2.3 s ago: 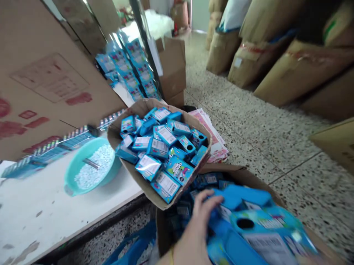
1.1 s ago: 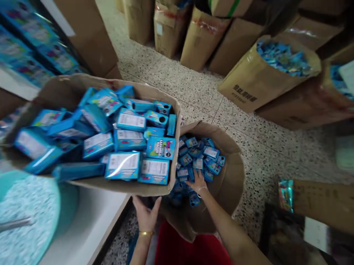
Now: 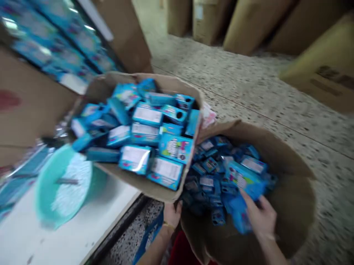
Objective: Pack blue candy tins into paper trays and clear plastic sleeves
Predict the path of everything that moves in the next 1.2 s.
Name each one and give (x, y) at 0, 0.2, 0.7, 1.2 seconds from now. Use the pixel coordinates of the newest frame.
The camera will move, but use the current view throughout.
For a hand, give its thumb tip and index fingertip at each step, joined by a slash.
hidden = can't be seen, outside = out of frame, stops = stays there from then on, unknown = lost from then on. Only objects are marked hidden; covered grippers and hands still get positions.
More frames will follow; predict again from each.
teal basin of white candies: (67, 184) (67, 184) (67, 184) (76, 192)
left hand: (179, 201)/(170, 189) (163, 231)/(157, 210) (56, 235)/(57, 224) (78, 227)/(78, 226)
right hand: (240, 189)/(243, 187) (228, 202)/(239, 189) (86, 196)/(100, 179) (110, 193)/(115, 186)

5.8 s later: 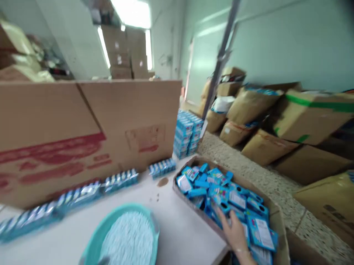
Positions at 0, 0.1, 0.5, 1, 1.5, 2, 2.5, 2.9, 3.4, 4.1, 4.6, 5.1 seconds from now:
narrow metal scoop: hidden hidden hidden (131, 242) (134, 238) (135, 237) (147, 232) (139, 226) (140, 223) (151, 225) (138, 230) (140, 224)
blue candy tin: (220, 202) (232, 206) (163, 236) (158, 221) (167, 211) (170, 215) (169, 209) (153, 218) (150, 223) (162, 208) (152, 220) (151, 225)
right hand: (220, 210)/(222, 212) (225, 214)/(227, 217) (165, 225)/(165, 225) (157, 211)/(158, 213) (165, 202)/(166, 203) (170, 208)/(170, 208) (170, 208)/(171, 203) (157, 225)/(154, 214) (155, 229)/(150, 218) (162, 212)/(165, 203) (157, 226)/(154, 216) (155, 231)/(150, 220)

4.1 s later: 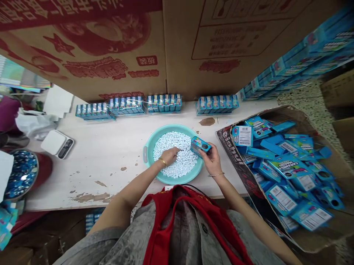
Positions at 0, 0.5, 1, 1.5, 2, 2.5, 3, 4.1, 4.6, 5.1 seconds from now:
narrow metal scoop: (179, 150) (174, 157) (179, 155) (174, 153) (174, 158) (173, 151) (176, 153) (190, 154) (135, 123) (117, 117)
blue candy tin: (200, 146) (188, 153) (185, 156) (197, 148) (186, 154) (186, 157) (203, 150) (184, 162) (132, 130) (118, 121)
left hand: (175, 156)/(179, 152) (164, 160)/(166, 156) (168, 157)/(168, 157) (173, 158)/(176, 155) (166, 163)/(168, 158) (163, 154)/(164, 152) (175, 157)/(178, 154) (177, 167)/(181, 152) (130, 134)/(128, 129) (119, 123)/(115, 118)
right hand: (200, 151)/(205, 144) (191, 159)/(190, 150) (188, 161)/(185, 152) (198, 155)/(201, 146) (190, 160)/(188, 151) (190, 161)/(188, 151) (202, 156)/(207, 148) (184, 167)/(184, 156) unknown

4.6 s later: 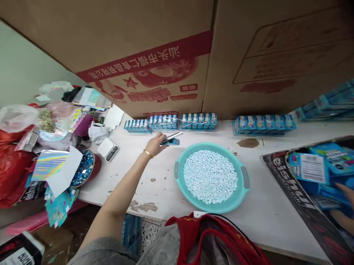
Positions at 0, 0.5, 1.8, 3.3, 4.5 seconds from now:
narrow metal scoop: (173, 136) (156, 129) (210, 176) (210, 168) (219, 170)
blue candy tin: (170, 142) (157, 133) (162, 135) stops
blue candy tin: hidden (345, 181) (263, 187) (251, 177) (233, 182)
left hand: (168, 146)/(166, 141) (157, 135)/(155, 130) (213, 177)/(212, 173) (206, 172)/(209, 171) (208, 172)/(208, 170)

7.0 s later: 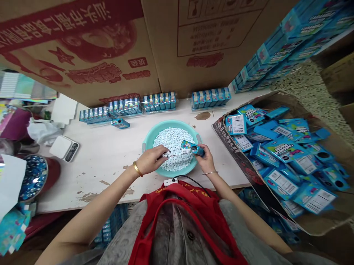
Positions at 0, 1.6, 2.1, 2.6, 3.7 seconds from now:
narrow metal scoop: (174, 153) (122, 123) (103, 127) (124, 128) (174, 151)
blue candy tin: (192, 149) (119, 130) (100, 134) (99, 126) (99, 126)
blue candy tin: hidden hidden hidden (256, 132) (201, 166)
left hand: (167, 158)/(168, 154) (120, 133)/(117, 121) (99, 137)/(98, 129) (122, 137)/(125, 131) (175, 156)/(177, 153)

